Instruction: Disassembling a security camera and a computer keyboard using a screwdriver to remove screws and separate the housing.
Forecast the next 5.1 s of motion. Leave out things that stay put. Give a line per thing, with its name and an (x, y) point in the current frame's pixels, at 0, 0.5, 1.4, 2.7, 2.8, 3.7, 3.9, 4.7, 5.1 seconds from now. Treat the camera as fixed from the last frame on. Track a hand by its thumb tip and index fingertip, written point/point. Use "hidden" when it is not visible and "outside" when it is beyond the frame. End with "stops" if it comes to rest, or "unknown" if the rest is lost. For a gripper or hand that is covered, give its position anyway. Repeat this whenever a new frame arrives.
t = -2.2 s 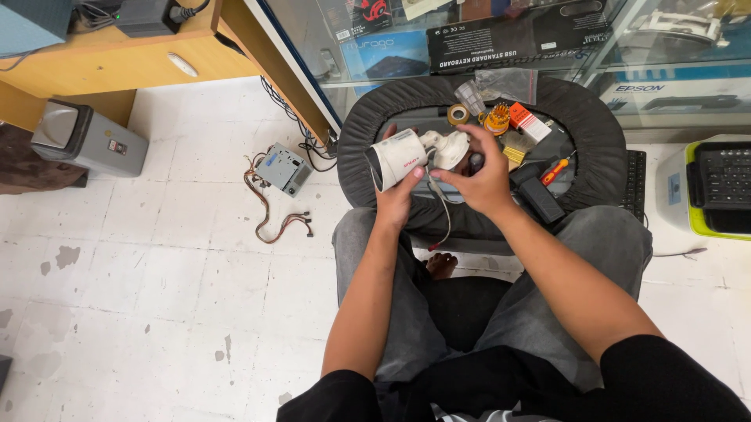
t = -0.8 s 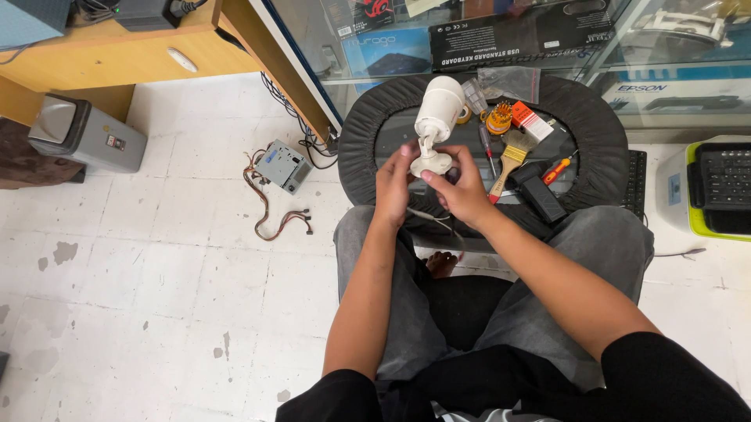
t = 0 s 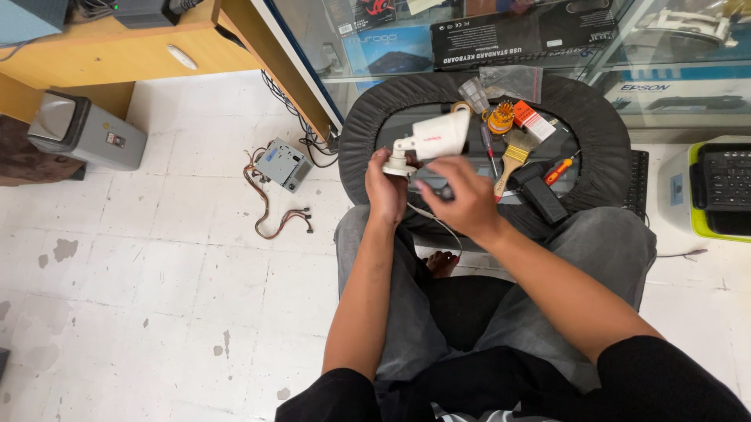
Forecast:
white security camera: (432, 140) (421, 136) (404, 148) (464, 135) (464, 135) (458, 134) (452, 133) (381, 130) (371, 128)
screwdriver with dark translucent handle: (446, 193) (478, 173) (453, 191) (509, 159) (511, 159) (502, 163) (492, 160) (443, 152) (438, 156)
left hand: (385, 150)/(394, 152) (380, 151)/(392, 152) (365, 159)/(372, 158) (423, 152)/(423, 140) (423, 153)/(422, 140) (419, 153)/(419, 142) (413, 152)/(412, 142) (370, 154)/(361, 143) (364, 159)/(355, 147)
right hand: (423, 177)/(431, 162) (453, 151)/(462, 143) (429, 170)/(437, 165) (531, 180)/(543, 163) (531, 179)/(544, 162) (522, 186)/(531, 169) (508, 178)/(511, 165) (467, 161)/(455, 157) (459, 164)/(455, 150)

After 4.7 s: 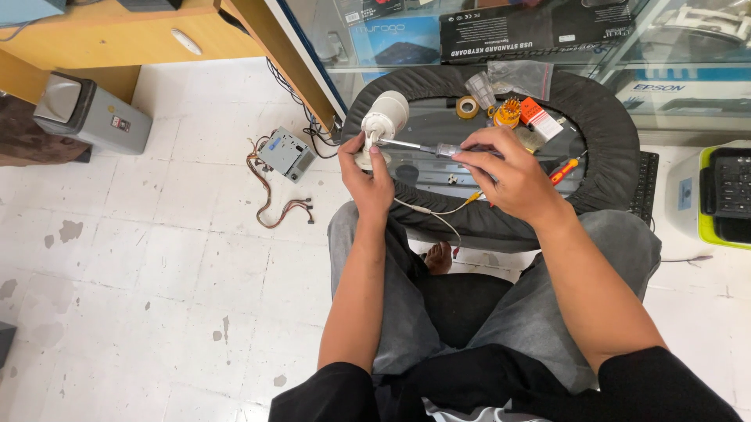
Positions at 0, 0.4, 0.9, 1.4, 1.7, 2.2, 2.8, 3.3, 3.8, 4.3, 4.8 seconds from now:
white security camera: (383, 123) (372, 122) (360, 121) (367, 121) (361, 118) (373, 116) (366, 117) (363, 117) (367, 117) (369, 117) (375, 118)
screwdriver with dark translucent handle: (444, 149) (439, 152) (430, 156) (428, 171) (440, 164) (444, 155) (435, 159) (422, 166) (421, 169) (425, 166) (435, 170)
left hand: (370, 148)/(362, 136) (364, 152)/(355, 140) (360, 156)/(347, 145) (365, 157)/(341, 142) (364, 151)/(345, 136) (371, 151)/(355, 136) (362, 156)/(352, 145) (353, 158)/(342, 144) (353, 159)/(343, 146) (360, 158)/(349, 142) (366, 158)/(355, 142)
right hand: (468, 159)/(455, 155) (460, 162)/(456, 147) (454, 161)/(447, 148) (447, 168)/(439, 162) (464, 157)/(458, 153) (460, 164)/(462, 144) (450, 169)/(453, 151) (441, 176)/(439, 165) (440, 175)/(437, 178) (446, 175)/(445, 168) (461, 167)/(453, 172)

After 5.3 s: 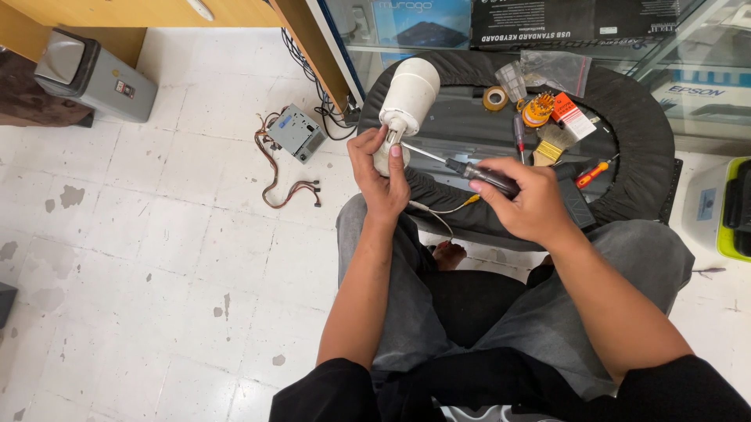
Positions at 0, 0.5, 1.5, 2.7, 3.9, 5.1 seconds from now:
white security camera: (407, 104) (431, 111) (499, 134) (522, 120) (446, 107) (448, 109)
screwdriver with dark translucent handle: (461, 168) (537, 114) (556, 104) (595, 97) (488, 156) (484, 158)
left hand: (395, 146)/(385, 128) (392, 137)/(394, 122) (441, 152)/(450, 130) (504, 166)/(480, 141) (448, 149)/(410, 130) (447, 149)/(413, 131)
right hand: (475, 183)/(477, 168) (503, 147)/(516, 132) (526, 129)/(535, 115) (573, 112)/(567, 97) (497, 170)/(495, 146) (495, 171)/(491, 153)

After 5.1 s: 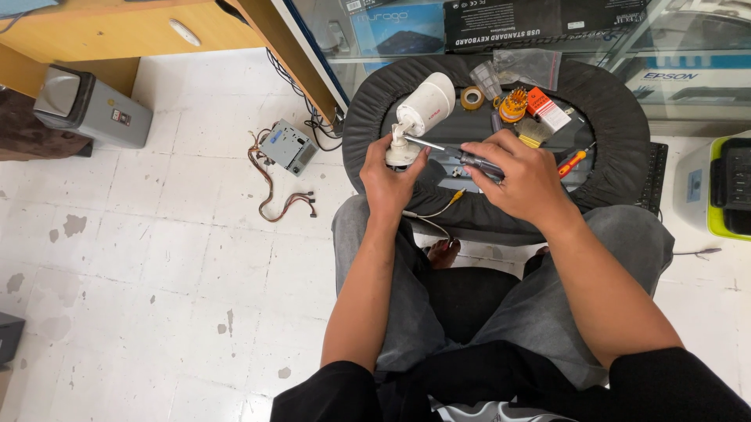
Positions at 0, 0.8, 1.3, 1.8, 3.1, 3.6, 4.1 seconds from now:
white security camera: (422, 111) (420, 114) (418, 116) (426, 112) (472, 133) (474, 131) (451, 122)
screwdriver with dark translucent handle: (459, 155) (459, 156) (450, 160) (467, 141) (528, 108) stops
left hand: (425, 149)/(391, 135) (425, 150)/(393, 134) (417, 152)/(389, 133) (425, 147)/(396, 135) (458, 161)/(428, 134) (461, 169)/(423, 121) (436, 152)/(406, 124)
right hand: (471, 167)/(465, 149) (474, 167)/(465, 154) (462, 174)/(455, 156) (477, 155)/(475, 131) (493, 116)/(494, 122) (496, 116)/(497, 118) (535, 106)/(505, 115)

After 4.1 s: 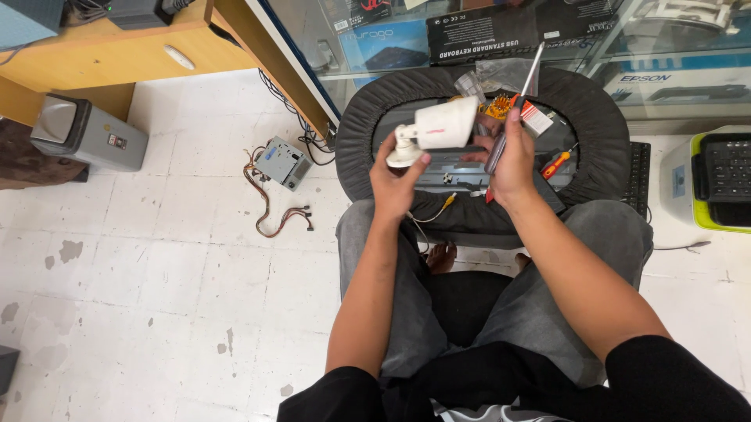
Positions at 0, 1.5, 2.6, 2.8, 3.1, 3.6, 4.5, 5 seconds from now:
white security camera: (439, 128) (427, 116) (447, 152) (454, 128) (478, 119) (485, 161) (747, 217) outside
screwdriver with dark translucent handle: (515, 109) (453, 153) stops
left hand: (426, 157)/(397, 132) (357, 126)/(354, 81) (293, 143)/(347, 83) (291, 65)/outside (326, 14)/(371, 42) (347, 64)/(399, 88) (468, 222)/(474, 214) (647, 285)/(658, 277)
right hand: (517, 107)/(489, 118) (443, 145)/(470, 98) (477, 193)/(491, 105) (479, 185)/(584, 85) (464, 202)/(611, 144) (476, 235)/(556, 153) outside/(715, 174) outside/(732, 208)

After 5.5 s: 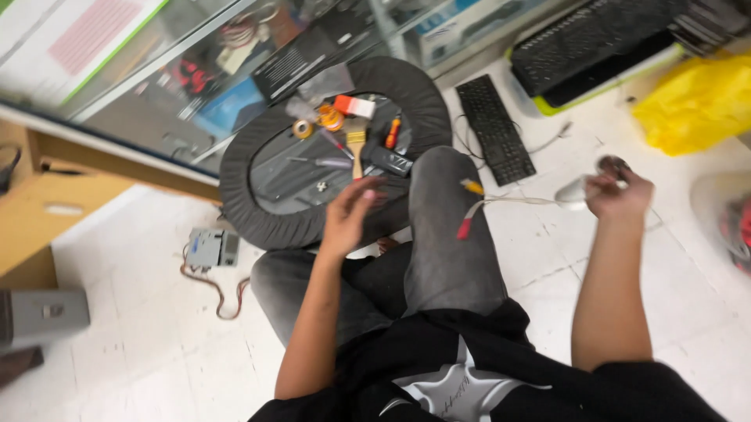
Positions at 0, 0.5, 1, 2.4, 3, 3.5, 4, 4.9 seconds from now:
white security camera: (587, 188) (594, 202) (567, 252) hidden (539, 233) (539, 233) (539, 233) hidden
black wired keyboard: (495, 129) (495, 129) (495, 129) (483, 129) (530, 132) (642, 128) (515, 151) (342, 182)
left hand: (371, 193)/(378, 181) (308, 208)/(300, 203) (319, 196)/(308, 190) (312, 191)/(300, 183) (295, 189)/(279, 184) (289, 190)/(279, 181) (388, 195)/(389, 175) (305, 216)/(307, 205)
right hand: (616, 169)/(622, 164) (601, 206)/(600, 196) (541, 262)/(549, 267) (481, 168)/(510, 152) (561, 161)/(571, 143) (664, 152)/(723, 91) unknown

